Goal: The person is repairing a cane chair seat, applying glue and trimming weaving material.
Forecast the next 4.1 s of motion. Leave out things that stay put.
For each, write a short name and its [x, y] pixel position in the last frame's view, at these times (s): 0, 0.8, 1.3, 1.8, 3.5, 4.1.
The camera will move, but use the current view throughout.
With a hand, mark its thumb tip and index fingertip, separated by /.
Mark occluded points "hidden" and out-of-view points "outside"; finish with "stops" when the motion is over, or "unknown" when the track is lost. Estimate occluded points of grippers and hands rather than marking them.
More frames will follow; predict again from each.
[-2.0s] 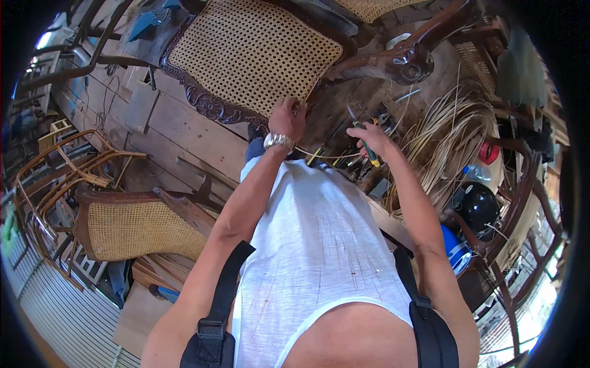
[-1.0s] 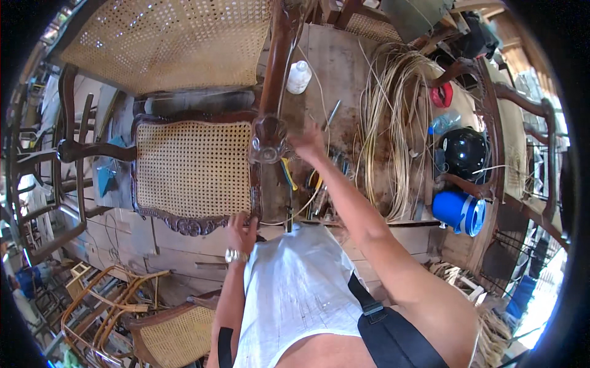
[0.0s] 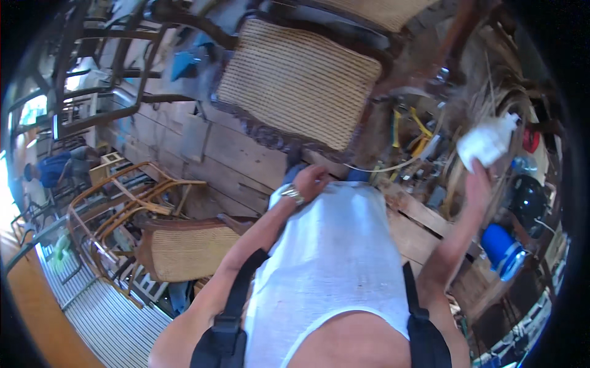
white plastic glue bottle: [486, 142] [487, 255] [448, 227] [402, 229] [395, 124] [394, 122]
left hand: [328, 181]/[326, 174] [232, 171]/[231, 168] [242, 169]/[242, 165] [326, 128]/[327, 116] [350, 116]/[362, 96] [352, 118]/[364, 97]
right hand: [475, 159]/[484, 145] [471, 284]/[491, 238] [461, 255]/[467, 221] [415, 247]/[418, 227] [392, 121]/[414, 128] [393, 120]/[415, 125]

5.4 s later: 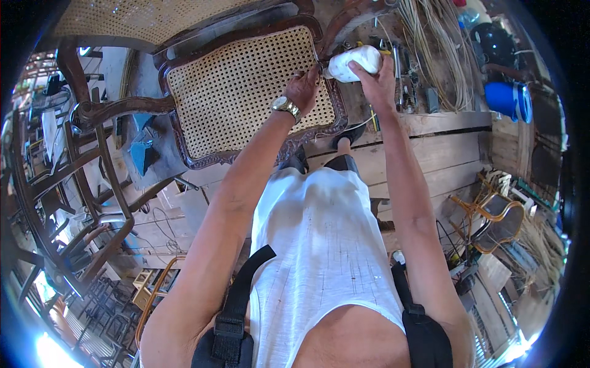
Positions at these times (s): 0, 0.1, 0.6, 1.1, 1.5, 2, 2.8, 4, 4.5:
white plastic glue bottle: [354, 64] [354, 64] [355, 66] [357, 67] [359, 71] [359, 74] [360, 81] [363, 95] [364, 101]
right hand: [351, 63]/[374, 54] [351, 63]/[373, 54] [352, 64]/[375, 57] [354, 65]/[377, 60] [355, 68]/[376, 62] [356, 71]/[377, 65] [356, 79]/[381, 72] [358, 93]/[383, 87] [362, 99]/[383, 92]

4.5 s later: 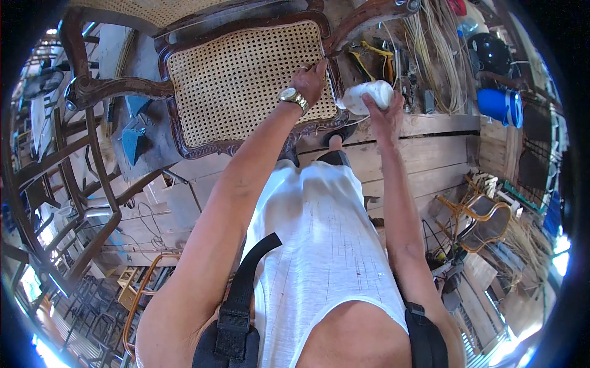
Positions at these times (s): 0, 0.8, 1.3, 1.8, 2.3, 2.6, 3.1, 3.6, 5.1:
white plastic glue bottle: [367, 98] [366, 101] [367, 105] [367, 107] [368, 108] [367, 110] [367, 115] [371, 124] [360, 130]
left hand: [323, 82]/[322, 60] [325, 82]/[323, 61] [325, 82]/[323, 59] [324, 83]/[323, 61] [243, 144]/[233, 126] [224, 232]/[209, 225] [232, 233]/[221, 228] [164, 164]/[160, 154] [180, 152]/[170, 125]
right hand: [365, 95]/[385, 91] [363, 100]/[386, 93] [363, 103]/[385, 97] [365, 106]/[386, 101] [366, 106]/[389, 104] [368, 107]/[387, 106] [368, 112]/[389, 114] [370, 119]/[392, 129] [361, 124]/[381, 137]

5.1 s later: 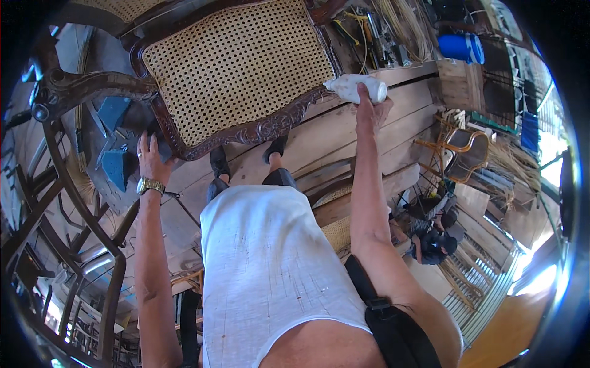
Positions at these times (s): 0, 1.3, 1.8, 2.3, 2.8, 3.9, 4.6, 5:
white plastic glue bottle: [358, 89] [351, 90] [347, 90] [347, 92] [348, 96] [343, 109] [347, 106] [345, 103]
right hand: [360, 84]/[377, 92] [353, 83]/[372, 91] [349, 82]/[367, 90] [348, 86]/[368, 91] [350, 91]/[368, 99] [352, 110]/[352, 109] [355, 105]/[360, 107] [350, 100]/[362, 110]

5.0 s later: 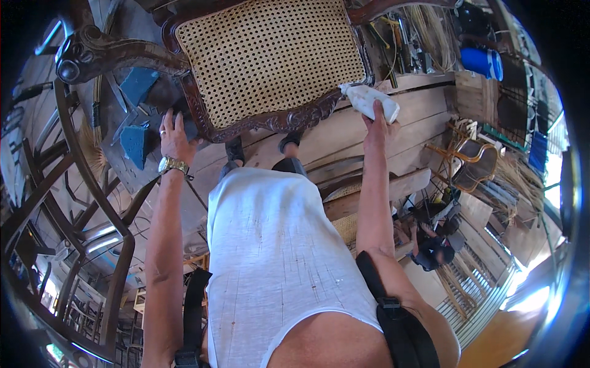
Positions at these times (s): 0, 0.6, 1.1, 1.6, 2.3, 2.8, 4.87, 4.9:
white plastic glue bottle: [372, 103] [370, 102] [365, 102] [362, 104] [359, 103] [359, 103] [341, 109] [341, 109]
right hand: [378, 101]/[387, 111] [374, 100]/[386, 109] [370, 99]/[383, 108] [366, 100]/[380, 108] [357, 102]/[381, 101] [360, 100]/[376, 98] [342, 105]/[358, 101] [342, 105]/[357, 101]

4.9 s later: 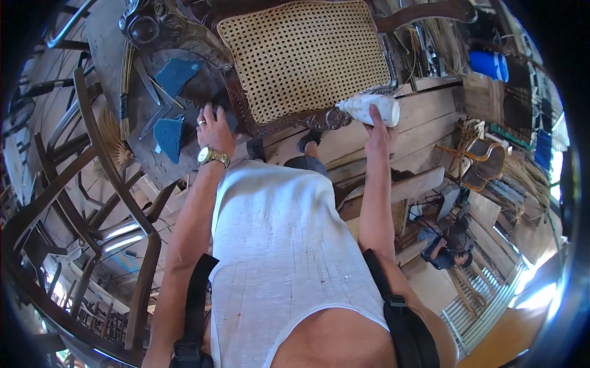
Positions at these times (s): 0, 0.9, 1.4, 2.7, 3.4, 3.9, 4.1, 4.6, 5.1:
white plastic glue bottle: [371, 109] [363, 108] [359, 108] [347, 107] [338, 106] [335, 105] [332, 105] [323, 104] [318, 105]
right hand: [373, 106]/[384, 103] [364, 106]/[380, 99] [359, 106]/[372, 101] [348, 104]/[361, 96] [338, 103]/[350, 93] [335, 103]/[347, 92] [332, 102]/[344, 93] [320, 103]/[335, 91] [315, 104]/[329, 91]

